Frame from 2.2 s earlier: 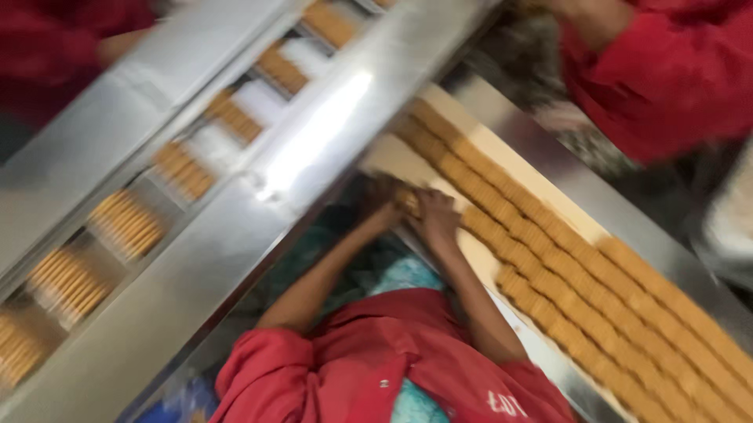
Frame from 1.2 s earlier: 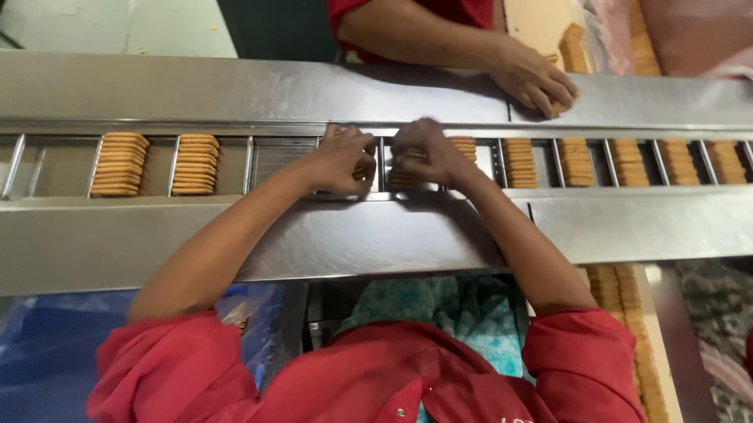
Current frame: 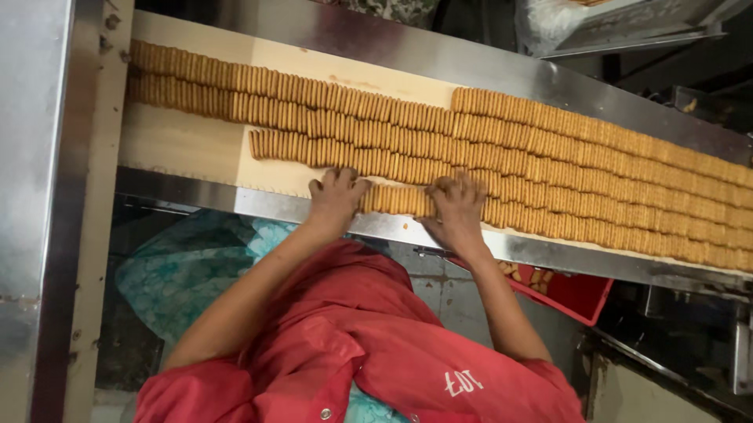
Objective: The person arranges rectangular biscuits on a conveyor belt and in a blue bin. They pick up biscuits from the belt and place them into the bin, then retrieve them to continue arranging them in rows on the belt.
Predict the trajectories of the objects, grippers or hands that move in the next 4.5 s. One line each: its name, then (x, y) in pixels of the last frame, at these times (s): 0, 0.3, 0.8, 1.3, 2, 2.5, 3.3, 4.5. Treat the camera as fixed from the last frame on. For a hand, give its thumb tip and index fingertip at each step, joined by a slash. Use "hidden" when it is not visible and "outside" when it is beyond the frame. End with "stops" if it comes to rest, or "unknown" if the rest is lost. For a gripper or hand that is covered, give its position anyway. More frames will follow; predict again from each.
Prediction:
small stack of biscuits: (367, 197) (342, 197) (281, 227) outside outside hidden hidden hidden
small stack of biscuits: (419, 202) (369, 201) (348, 193) outside outside hidden hidden hidden
long stack of biscuits: hidden hidden hidden hidden hidden (281, 209) (307, 193) (284, 188)
left hand: (352, 206)/(365, 183) (349, 222)/(345, 185) (300, 247)/(286, 211) outside outside (255, 245)/(246, 220) (274, 205)/(264, 174) (250, 202)/(248, 170)
right hand: (418, 221)/(428, 190) (365, 231)/(371, 188) (343, 209)/(342, 173) outside outside (291, 260)/(292, 220) (340, 227)/(357, 192) (324, 209)/(329, 176)

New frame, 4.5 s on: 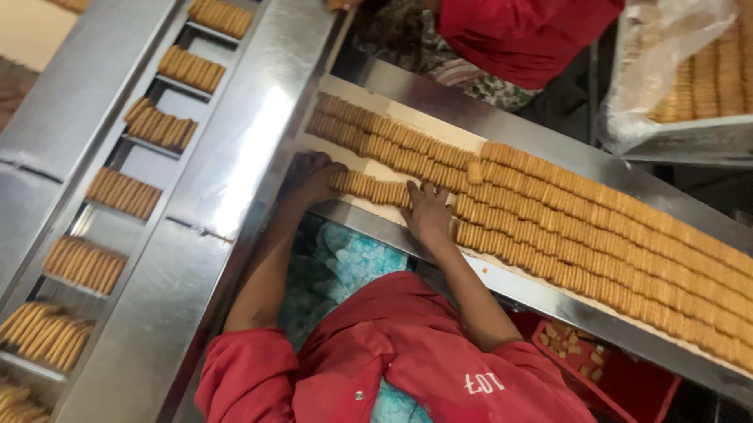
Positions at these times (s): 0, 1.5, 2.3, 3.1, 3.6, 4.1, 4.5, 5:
long stack of biscuits: (374, 189) outside outside outside outside outside outside outside
a few biscuits: hidden hidden hidden hidden hidden (239, 397) (203, 422) outside
left hand: (341, 196)/(346, 169) outside outside outside outside outside outside outside
right hand: (406, 213)/(415, 185) outside outside outside outside outside outside outside

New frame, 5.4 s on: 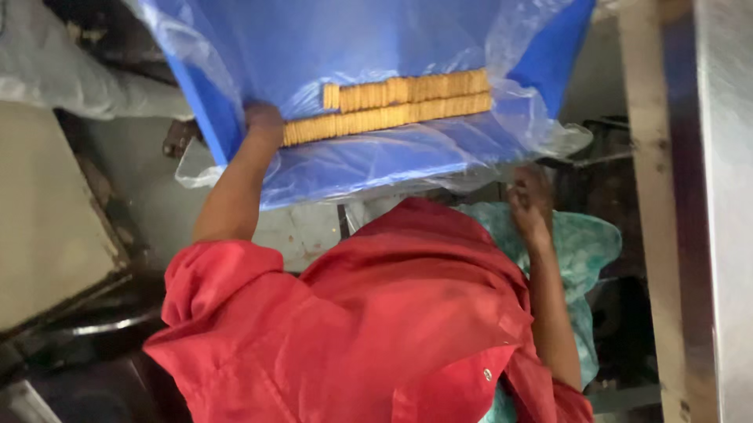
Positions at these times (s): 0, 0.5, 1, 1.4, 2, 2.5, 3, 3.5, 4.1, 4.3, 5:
long stack of biscuits: hidden hidden outside outside outside outside outside (564, 337) (322, 181) (320, 174) (328, 168)
left hand: (232, 106)/(227, 100) (456, 183)/(458, 173) outside outside outside outside outside (540, 336)/(579, 333) (304, 213)/(294, 183) (298, 202)/(295, 179) (328, 166)/(334, 148)
right hand: (511, 188)/(515, 175) (549, 307)/(576, 297) outside outside outside outside outside (562, 382)/(604, 381) (340, 203)/(337, 171) (339, 189)/(331, 159) (372, 141)/(369, 123)

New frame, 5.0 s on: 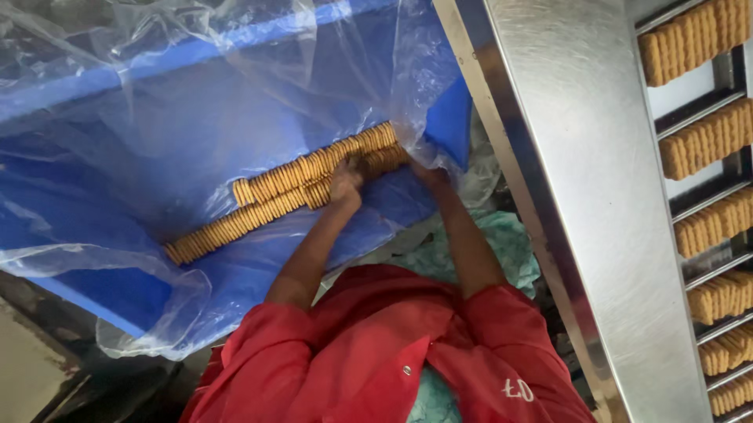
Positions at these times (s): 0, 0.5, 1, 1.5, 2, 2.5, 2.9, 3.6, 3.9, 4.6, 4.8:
long stack of biscuits: (359, 174) (362, 171) (358, 176) (380, 184) stops
long stack of biscuits: outside outside outside outside outside outside outside outside outside (182, 249) (209, 244)
left hand: (360, 172)/(367, 155) (411, 152)/(419, 134) (420, 150)/(424, 134) (344, 138)/(340, 125) (416, 153)/(422, 138) outside outside outside outside (190, 259)/(175, 230) (203, 247)/(199, 217)
right hand: (406, 152)/(405, 135) (429, 149)/(430, 140) (426, 166)/(427, 151) (450, 182)/(455, 183) (493, 277)/(502, 261) outside outside outside outside (231, 253)/(220, 215) (264, 247)/(241, 216)

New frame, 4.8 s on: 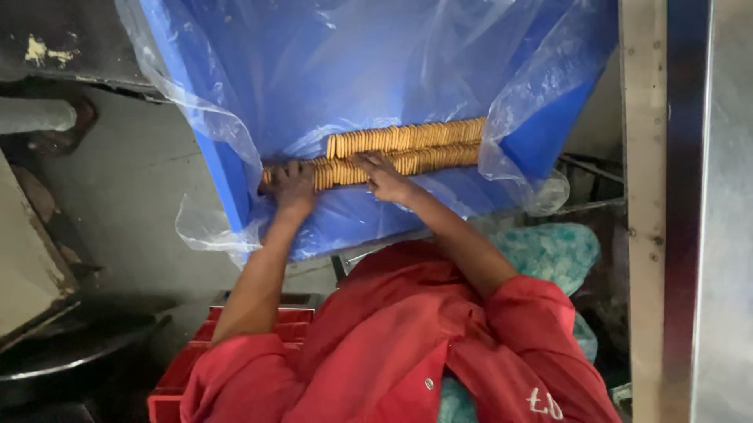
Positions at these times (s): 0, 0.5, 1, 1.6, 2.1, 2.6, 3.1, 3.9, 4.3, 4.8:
long stack of biscuits: (327, 174) (354, 165) (370, 154) (375, 139) (366, 135) (262, 246) stops
left hand: (310, 188)/(307, 160) (321, 162)/(324, 145) (348, 136)/(347, 123) (314, 124)/(312, 118) (313, 138)/(307, 128) (320, 132)/(319, 128) (571, 345)/(586, 335) outside outside outside
right hand: (367, 182)/(348, 153) (425, 170)/(410, 145) (488, 190)/(483, 176) (497, 178)/(494, 162) (500, 174)/(495, 159) (505, 179)/(497, 171) (589, 357)/(611, 351) outside outside outside

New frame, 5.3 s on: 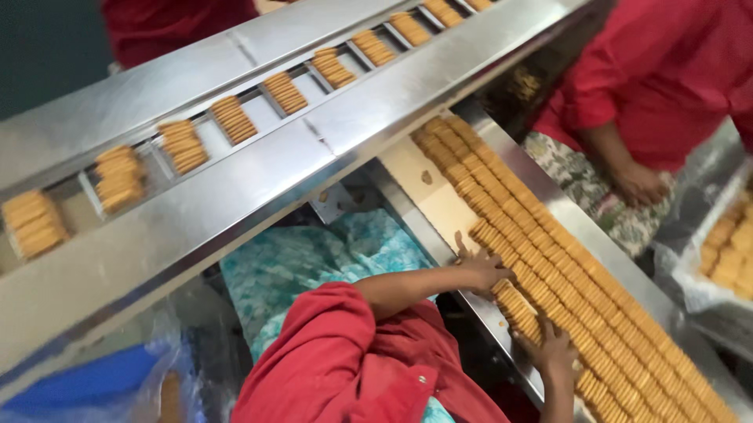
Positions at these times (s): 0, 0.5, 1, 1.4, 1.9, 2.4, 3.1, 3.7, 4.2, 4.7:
long stack of biscuits: (516, 308) (519, 305) (280, 343) outside outside outside outside hidden hidden hidden
long stack of biscuits: (546, 298) (546, 298) (546, 298) (546, 298) (546, 298) (546, 298) (546, 298) (546, 298) (546, 298) (528, 318)
left hand: (493, 303)/(518, 278) (504, 302)/(518, 275) (274, 382)/(243, 362) outside outside outside outside outside (499, 301)/(525, 277) (489, 306)/(507, 284)
right hand: (510, 333)/(542, 308) (482, 309)/(499, 277) (316, 340)/(292, 316) outside outside outside outside (296, 390)/(269, 375) (540, 352)/(587, 343) (548, 368)/(575, 350)

